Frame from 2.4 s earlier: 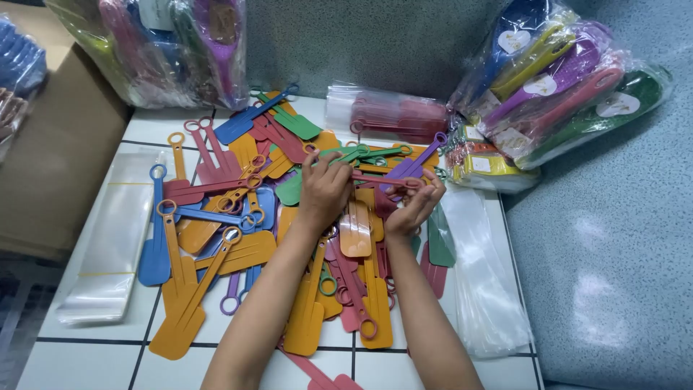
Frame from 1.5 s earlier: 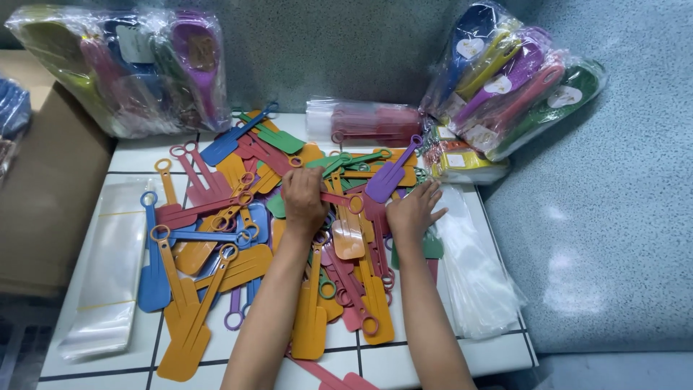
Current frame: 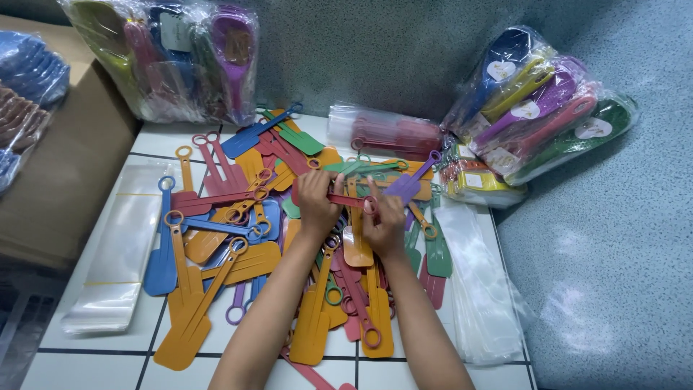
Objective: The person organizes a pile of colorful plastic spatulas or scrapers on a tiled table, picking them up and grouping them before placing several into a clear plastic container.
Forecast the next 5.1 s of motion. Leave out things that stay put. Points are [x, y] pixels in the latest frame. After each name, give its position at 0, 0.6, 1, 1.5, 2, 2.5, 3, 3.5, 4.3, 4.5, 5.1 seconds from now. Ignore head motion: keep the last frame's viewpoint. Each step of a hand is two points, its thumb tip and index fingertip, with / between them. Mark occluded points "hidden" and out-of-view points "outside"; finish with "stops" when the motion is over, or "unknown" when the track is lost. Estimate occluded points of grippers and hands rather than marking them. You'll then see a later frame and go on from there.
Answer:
red plastic spatula: [334, 198] [347, 208] [340, 203] [317, 194] [307, 192] [308, 192] [310, 193] [312, 194] [337, 196] [340, 196] [321, 183]
clear plastic sleeve: [366, 186] [372, 188] [379, 186] [368, 190] [364, 186] [355, 181] [358, 184] [379, 182] [397, 180] [407, 178] [412, 175]
left hand: [342, 175]/[340, 181] [359, 185]/[357, 192] [346, 180]/[346, 187] [317, 171]/[320, 177] [300, 172]/[304, 176] [303, 171]/[305, 177] [304, 169]/[308, 176] [307, 169]/[308, 175] [351, 177]/[336, 176] [352, 181]/[328, 165] [340, 170]/[330, 164]
right hand: [366, 203]/[368, 181] [360, 206]/[360, 175] [370, 202]/[380, 168] [390, 197]/[417, 169] [419, 193]/[423, 182] [396, 192]/[390, 182] [403, 197]/[394, 200] [401, 198]/[412, 171] [405, 190]/[407, 182] [410, 186]/[405, 185] [394, 187]/[395, 181]

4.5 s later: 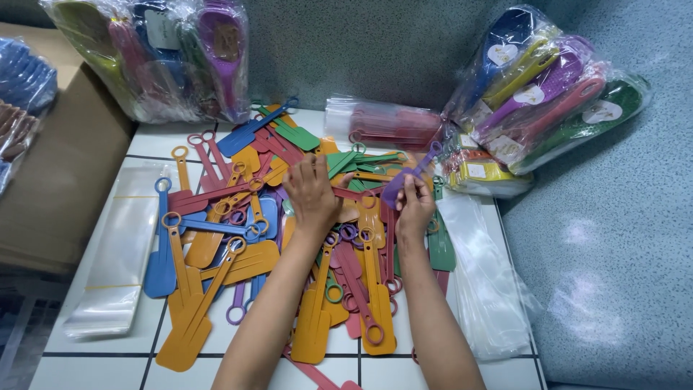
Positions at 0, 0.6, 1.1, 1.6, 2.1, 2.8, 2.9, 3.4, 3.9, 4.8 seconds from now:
red plastic spatula: [338, 192] [318, 179] [322, 178] [322, 178] [322, 173] [346, 169] [348, 169] [354, 170] [371, 172] [381, 171]
clear plastic sleeve: [407, 170] [412, 166] [413, 169] [414, 168] [411, 170] [415, 170] [415, 169] [407, 171] [395, 174] [387, 173]
left hand: [349, 176]/[324, 160] [336, 165]/[326, 159] [338, 175]/[334, 169] [344, 176]/[340, 171] [339, 170]/[333, 167] [294, 157]/[294, 158] [296, 158]/[292, 157] [303, 158]/[297, 159] [313, 158]/[314, 156] [322, 162]/[325, 159]
right hand: [410, 178]/[405, 178] [393, 180]/[395, 174] [404, 176]/[402, 182] [401, 175]/[397, 180] [386, 180]/[382, 183] [399, 179]/[397, 182] [401, 179]/[400, 183] [390, 180]/[391, 192] [386, 178]/[380, 188] [420, 180]/[397, 183]

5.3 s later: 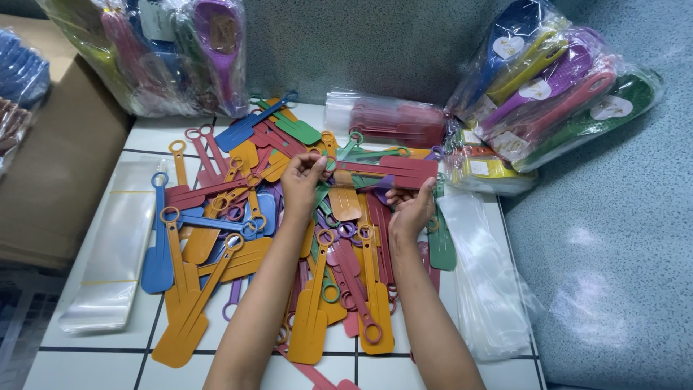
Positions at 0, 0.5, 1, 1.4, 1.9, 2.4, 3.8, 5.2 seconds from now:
red plastic spatula: [381, 170] [391, 169] [403, 171] [408, 172] [414, 169] [407, 166] [400, 121] [398, 120]
clear plastic sleeve: [386, 171] [389, 170] [391, 170] [394, 172] [400, 168] [394, 168] [388, 117] [388, 116]
left hand: [324, 158]/[320, 155] [324, 154]/[333, 156] [339, 161]/[342, 168] [351, 173]/[350, 162] [328, 164]/[318, 152] [357, 173]/[364, 170] [363, 127]/[366, 115] [372, 148]/[377, 92]
right hand: [433, 180]/[409, 181] [431, 180]/[406, 182] [423, 178]/[396, 180] [418, 177]/[392, 181] [394, 178]/[397, 176] [385, 175]/[386, 175] [396, 172]/[379, 175] [396, 174]/[380, 177]

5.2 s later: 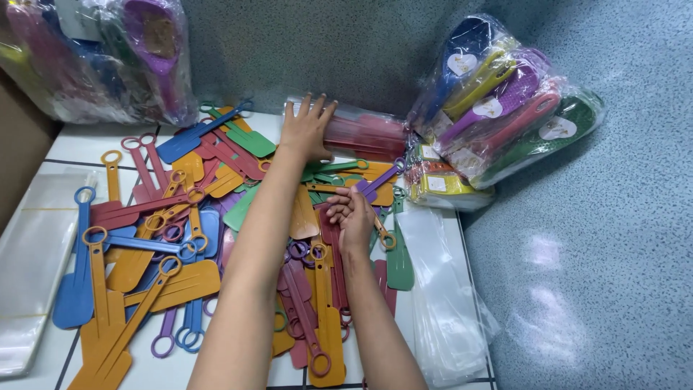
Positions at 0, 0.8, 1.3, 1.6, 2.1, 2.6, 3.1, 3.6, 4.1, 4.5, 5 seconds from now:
red plastic spatula: [355, 132] [362, 133] [370, 134] [365, 132] [361, 140] [355, 147] stops
red plastic spatula: [220, 151] [220, 151] [220, 151] [220, 151] [220, 151] [215, 149] [206, 152] [314, 154] [328, 174] [339, 173] [339, 175]
left hand: [332, 160]/[336, 103] [352, 159]/[353, 107] [362, 156]/[371, 112] [362, 155]/[361, 111] [355, 137]/[356, 113] [266, 183]/[234, 155] [233, 154]/[227, 164] [245, 150]/[255, 159] [281, 171]/[285, 172] stops
right hand: [353, 188]/[338, 190] [352, 188]/[337, 190] [353, 187]/[337, 189] [353, 189]/[337, 189] [352, 188]/[337, 189] [352, 188]/[337, 190] [335, 193]/[339, 187] [373, 186]/[351, 197] [310, 200]/[314, 184] [294, 206]/[302, 175] [299, 204]/[302, 177]

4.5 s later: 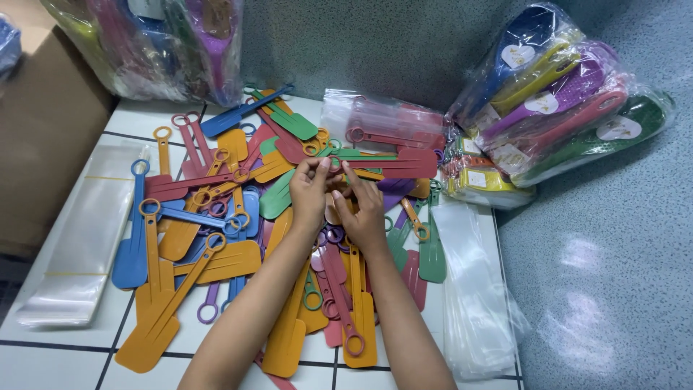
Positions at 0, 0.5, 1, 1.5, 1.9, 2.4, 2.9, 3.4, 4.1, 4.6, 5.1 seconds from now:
red plastic spatula: [381, 164] [380, 166] [372, 162] [364, 167] [364, 170] [360, 173] [363, 179] stops
left hand: [325, 160]/[329, 160] [322, 160]/[326, 161] [316, 159]/[320, 160] [307, 161]/[313, 162] [306, 159]/[313, 161] [304, 163]/[307, 159] [328, 166]/[319, 160] [343, 174]/[322, 161] [338, 166]/[328, 160] [311, 162]/[323, 161] [325, 163]/[336, 153]
right hand: [334, 193]/[343, 163] [338, 192]/[343, 165] [350, 187]/[360, 160] [378, 178]/[408, 164] [367, 177]/[428, 171] [403, 184]/[418, 172] [387, 174]/[420, 181] [416, 183]/[423, 193] [430, 198]/[428, 197] [417, 190]/[425, 179] [376, 175]/[428, 173]

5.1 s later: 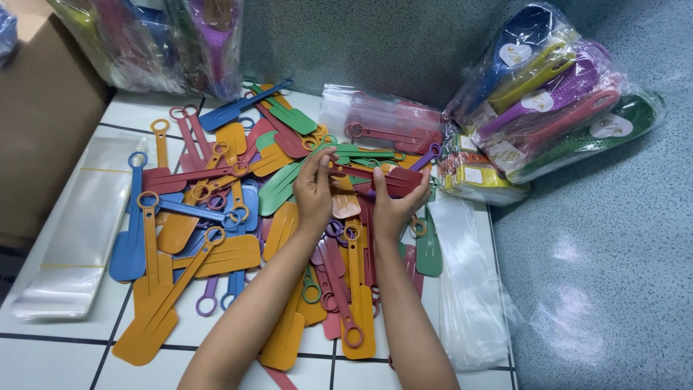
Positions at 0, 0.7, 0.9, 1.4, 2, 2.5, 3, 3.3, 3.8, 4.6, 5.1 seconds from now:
left hand: [325, 158]/[336, 148] [362, 173]/[291, 134] [360, 171]/[290, 133] [316, 159]/[311, 150] [313, 160]/[304, 152] [304, 160]/[311, 146] [333, 163]/[309, 144] [333, 164]/[327, 150] [335, 165]/[328, 149] [326, 162]/[303, 144] [333, 166]/[314, 150]
right hand: [375, 171]/[426, 169] [379, 171]/[411, 183] [382, 174]/[409, 184] [402, 177]/[415, 183] [416, 185]/[420, 166] [406, 185]/[413, 169] [383, 176]/[414, 166] [371, 171]/[428, 171] [385, 171]/[423, 171] [373, 174]/[413, 161] [423, 186]/[419, 179]

